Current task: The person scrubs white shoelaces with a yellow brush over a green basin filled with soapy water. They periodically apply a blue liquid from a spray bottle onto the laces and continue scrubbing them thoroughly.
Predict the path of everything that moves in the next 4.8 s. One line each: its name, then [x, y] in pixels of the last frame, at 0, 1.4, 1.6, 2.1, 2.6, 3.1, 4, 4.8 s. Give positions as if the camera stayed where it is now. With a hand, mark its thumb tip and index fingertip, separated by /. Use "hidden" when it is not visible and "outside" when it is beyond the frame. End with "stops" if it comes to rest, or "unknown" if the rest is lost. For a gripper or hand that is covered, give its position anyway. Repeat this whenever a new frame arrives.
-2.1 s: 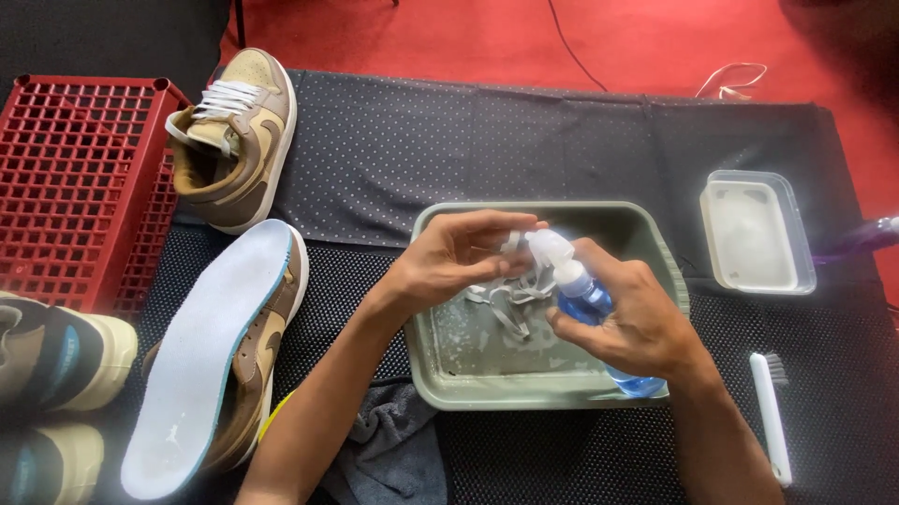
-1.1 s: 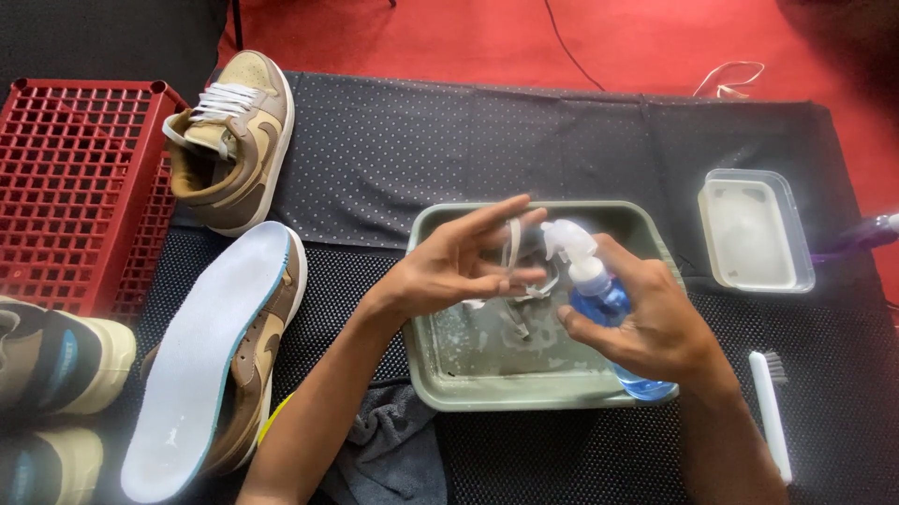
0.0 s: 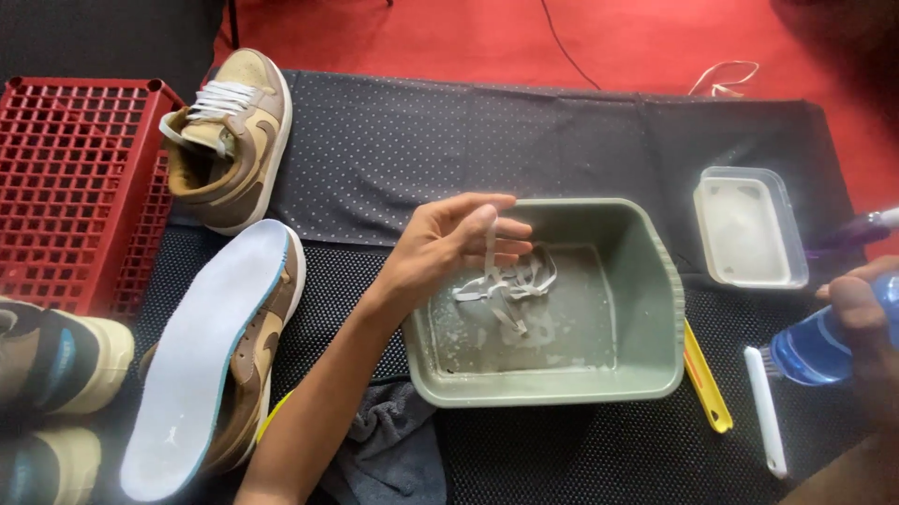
blue spray bottle: [840, 337] [855, 353] stops
yellow scrub brush: [701, 370] [701, 370] [701, 370] [708, 342] [760, 269] [774, 268] [550, 260] [564, 263]
left hand: [491, 216]/[513, 198] [482, 227]/[508, 191] [494, 237]/[511, 193] [497, 236]/[513, 198] [497, 237]/[515, 197] [505, 242]/[521, 200] [499, 233]/[526, 215] [501, 234]/[526, 215]
right hand: [835, 292]/[830, 288] [866, 401]/[873, 384] [833, 357]/[843, 332] [692, 358]/[704, 320] [759, 325]/[775, 268] [779, 298]/[780, 272] [569, 294]/[557, 247] [574, 299]/[564, 254]

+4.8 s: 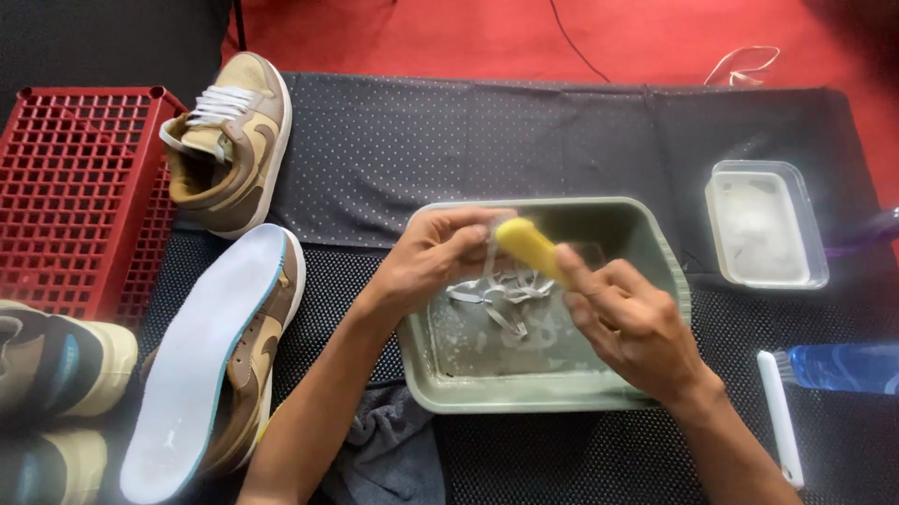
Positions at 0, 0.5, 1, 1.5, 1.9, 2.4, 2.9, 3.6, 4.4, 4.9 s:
yellow scrub brush: [556, 262] [538, 288] [525, 312] [557, 264] [555, 259] [538, 290] [528, 306] [530, 306] [535, 292] [521, 315]
left hand: [490, 235]/[517, 215] [481, 220]/[510, 201] [477, 219]/[504, 199] [481, 227]/[509, 208] [487, 235]/[518, 226] [483, 230]/[513, 214] [480, 225]/[510, 216] [486, 226]/[516, 215] [490, 231]/[510, 207] [488, 230]/[505, 198]
right hand: [571, 298]/[558, 253] [567, 316]/[542, 277] [556, 332]/[529, 301] [577, 295]/[562, 259] [578, 289]/[558, 253] [568, 315]/[540, 279] [560, 324]/[536, 293] [565, 328]/[538, 296] [571, 319]/[543, 287] [560, 332]/[532, 304]

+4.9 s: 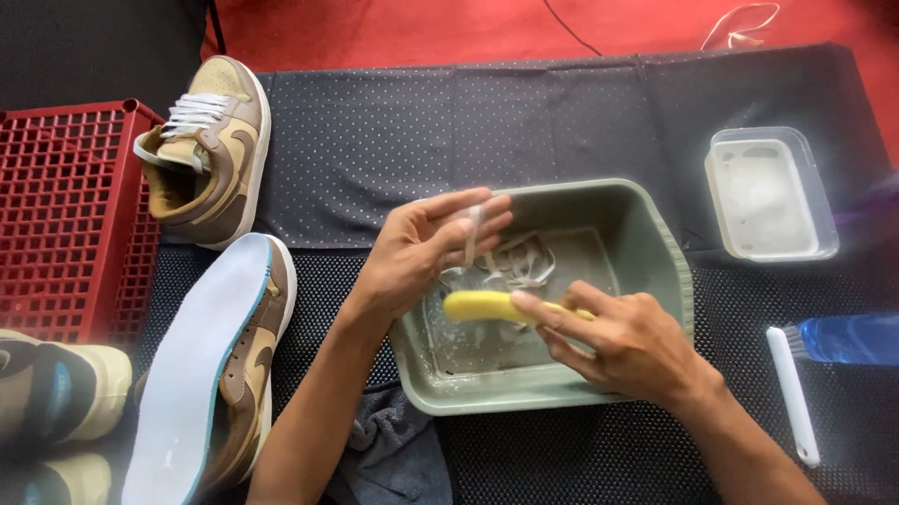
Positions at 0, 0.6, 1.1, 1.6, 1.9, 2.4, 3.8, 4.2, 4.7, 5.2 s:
yellow scrub brush: [513, 307] [540, 266] [553, 262] [531, 266] [522, 282] [531, 272] [514, 297] [522, 281] [517, 292] [508, 308]
white shoelace: [492, 271] [494, 284] [496, 284] [487, 285] [484, 297] [487, 288] [497, 267] [486, 298] [494, 266] [490, 276]
left hand: [468, 223]/[486, 187] [470, 218]/[499, 199] [486, 246]/[494, 180] [470, 233]/[498, 208] [463, 221]/[490, 191] [466, 224]/[487, 192] [470, 220]/[493, 199] stops
right hand: [552, 324]/[521, 297] [573, 294]/[547, 255] [577, 293]/[560, 255] [564, 295]/[540, 258] [560, 311]/[534, 274] [564, 300]/[537, 265] [553, 320]/[525, 289] [559, 308]/[532, 273] [555, 314]/[526, 284] [544, 327]/[514, 298]

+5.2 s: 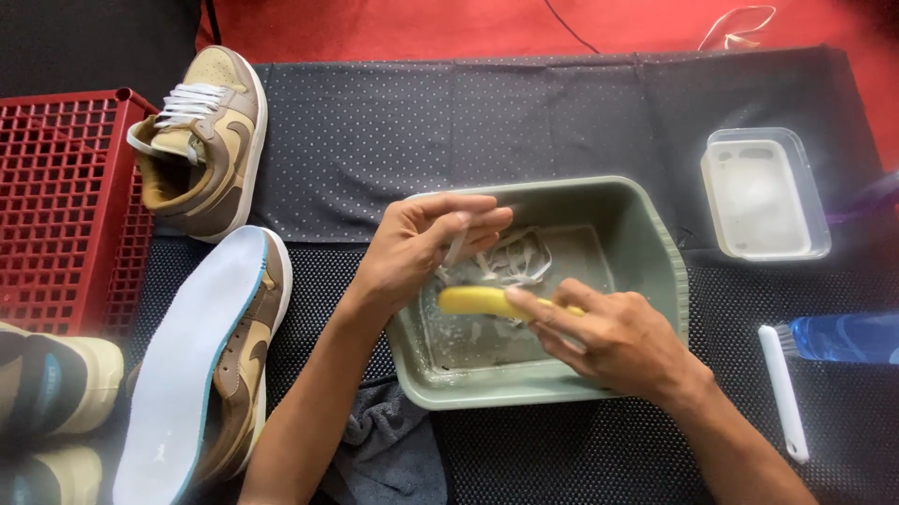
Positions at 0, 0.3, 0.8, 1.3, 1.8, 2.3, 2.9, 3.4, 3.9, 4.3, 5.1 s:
yellow scrub brush: [507, 303] [521, 278] [518, 287] [508, 301] [518, 274] [517, 286] [506, 301] [537, 257] [526, 268] [513, 286] [532, 254]
white shoelace: [490, 271] [489, 292] [494, 261] [490, 269] [487, 290] [494, 259] [493, 266] [489, 276] [487, 284] [490, 258] [486, 275]
left hand: [466, 214]/[492, 196] [468, 215]/[495, 199] [468, 213]/[495, 196] [463, 211]/[493, 196] [468, 213]/[495, 192] [464, 211]/[492, 194] [461, 199]/[491, 191] [452, 194]/[496, 207] [452, 191]/[498, 204] [447, 185]/[490, 192] [454, 193]/[494, 201]
right hand: [543, 322]/[514, 293] [558, 302]/[529, 267] [555, 313]/[527, 281] [546, 320]/[515, 292] [556, 301]/[532, 267] [554, 311]/[523, 279] [548, 320]/[519, 294] [563, 285]/[544, 249] [562, 298]/[535, 257] [551, 311]/[521, 279] [561, 282]/[539, 247]

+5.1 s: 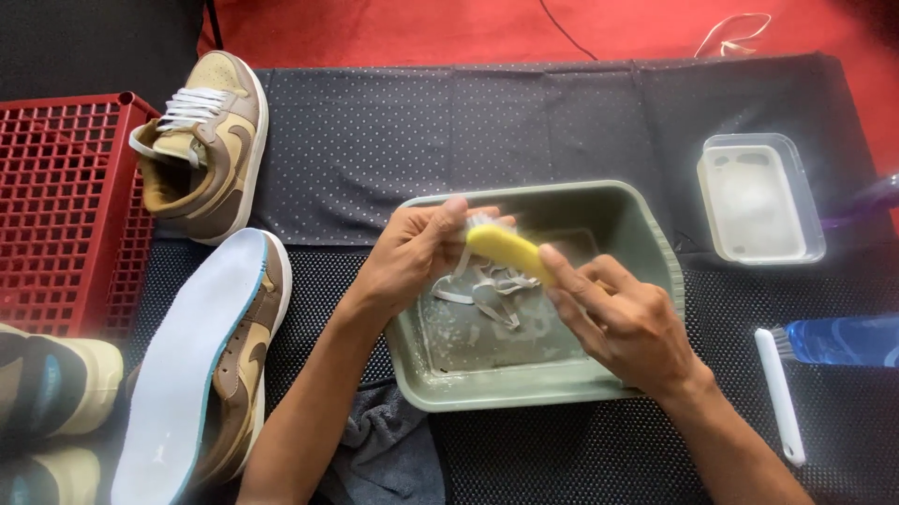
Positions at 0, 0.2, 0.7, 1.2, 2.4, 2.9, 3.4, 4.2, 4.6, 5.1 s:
yellow scrub brush: [532, 260] [510, 293] [502, 316] [510, 297] [532, 270] [533, 265] [531, 272] [505, 313] [505, 314] [516, 290]
white shoelace: [487, 281] [492, 268] [490, 272] [494, 267] [486, 288] [487, 285] [486, 289] [491, 272] [491, 272] [495, 262]
right hand: [561, 288]/[539, 253] [546, 313]/[521, 285] [536, 330]/[505, 303] [546, 317]/[521, 287] [563, 305]/[549, 269] [562, 298]/[543, 260] [561, 305]/[540, 269] [543, 331]/[514, 305] [543, 331]/[513, 305] [552, 317]/[527, 280]

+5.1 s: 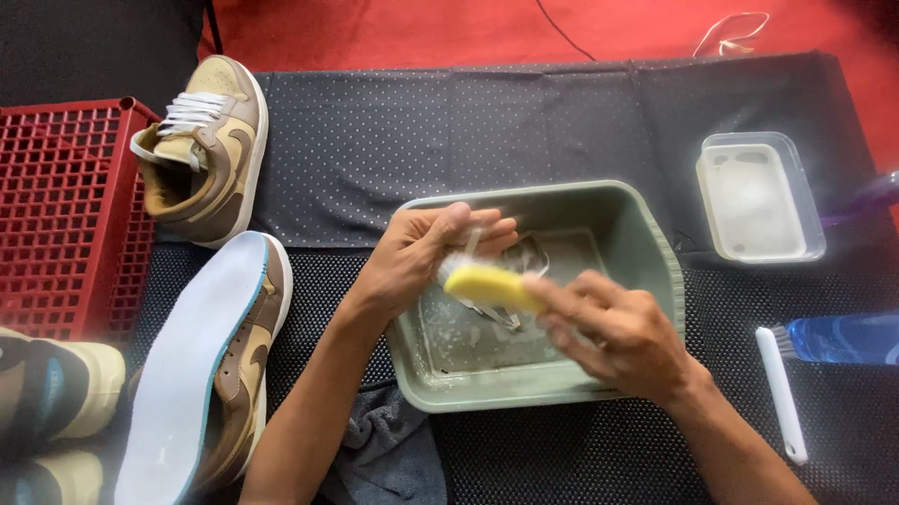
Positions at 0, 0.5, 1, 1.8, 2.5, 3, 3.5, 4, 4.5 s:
yellow scrub brush: [515, 290] [537, 264] [522, 286] [523, 281] [540, 266] [524, 275] [511, 298] [512, 296] [522, 291]
white shoelace: [494, 262] [489, 283] [487, 297] [485, 295] [490, 286] [483, 291] [487, 269] stops
right hand: [552, 317]/[527, 280] [564, 294]/[543, 256] [556, 312]/[529, 278] [555, 310]/[532, 274] [567, 301]/[549, 259] [559, 306]/[531, 268] [547, 318]/[518, 289] [547, 318]/[525, 285] [555, 319]/[534, 284]

